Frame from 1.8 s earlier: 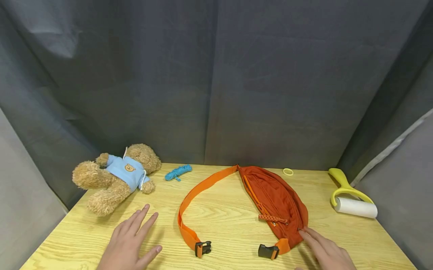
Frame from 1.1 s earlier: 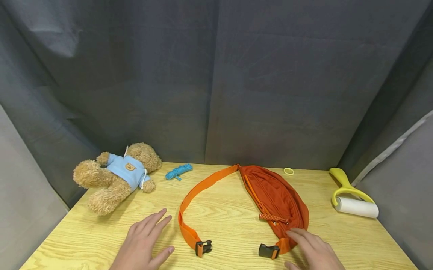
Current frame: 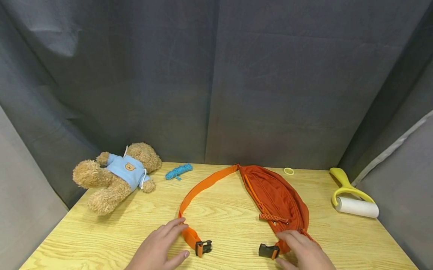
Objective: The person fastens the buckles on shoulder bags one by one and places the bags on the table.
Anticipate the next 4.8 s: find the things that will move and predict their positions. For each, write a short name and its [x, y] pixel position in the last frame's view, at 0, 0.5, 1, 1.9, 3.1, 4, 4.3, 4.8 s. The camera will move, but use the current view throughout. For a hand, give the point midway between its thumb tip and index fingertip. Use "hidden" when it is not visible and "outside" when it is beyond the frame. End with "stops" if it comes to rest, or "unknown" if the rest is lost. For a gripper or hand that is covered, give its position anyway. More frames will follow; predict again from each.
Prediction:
left hand: [197, 235] [206, 236] [211, 241] [213, 245] [215, 245] [217, 245] [219, 246] [221, 249]
right hand: [277, 244] [274, 248] [269, 249] [268, 249] [265, 250] [262, 248] [261, 249] [259, 251]

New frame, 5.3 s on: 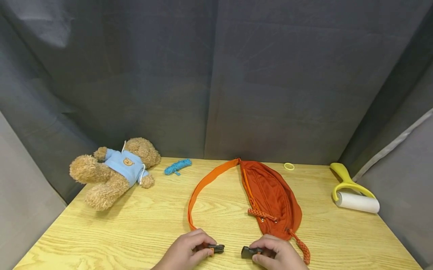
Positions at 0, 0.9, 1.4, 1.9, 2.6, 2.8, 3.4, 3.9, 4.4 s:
left hand: [222, 246] [223, 247] [225, 248] [226, 249] [231, 253] stops
right hand: [256, 250] [254, 251] [253, 252] [250, 255] stops

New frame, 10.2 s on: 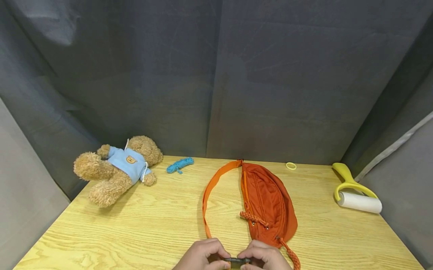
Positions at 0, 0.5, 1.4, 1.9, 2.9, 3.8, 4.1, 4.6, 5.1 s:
left hand: [237, 259] [236, 259] [231, 257] [229, 257] [222, 250] [219, 248] [219, 248] [218, 246] [213, 240]
right hand: [244, 258] [245, 258] [246, 259] [247, 259] [254, 253] [255, 252] [255, 251] [257, 249] [262, 245]

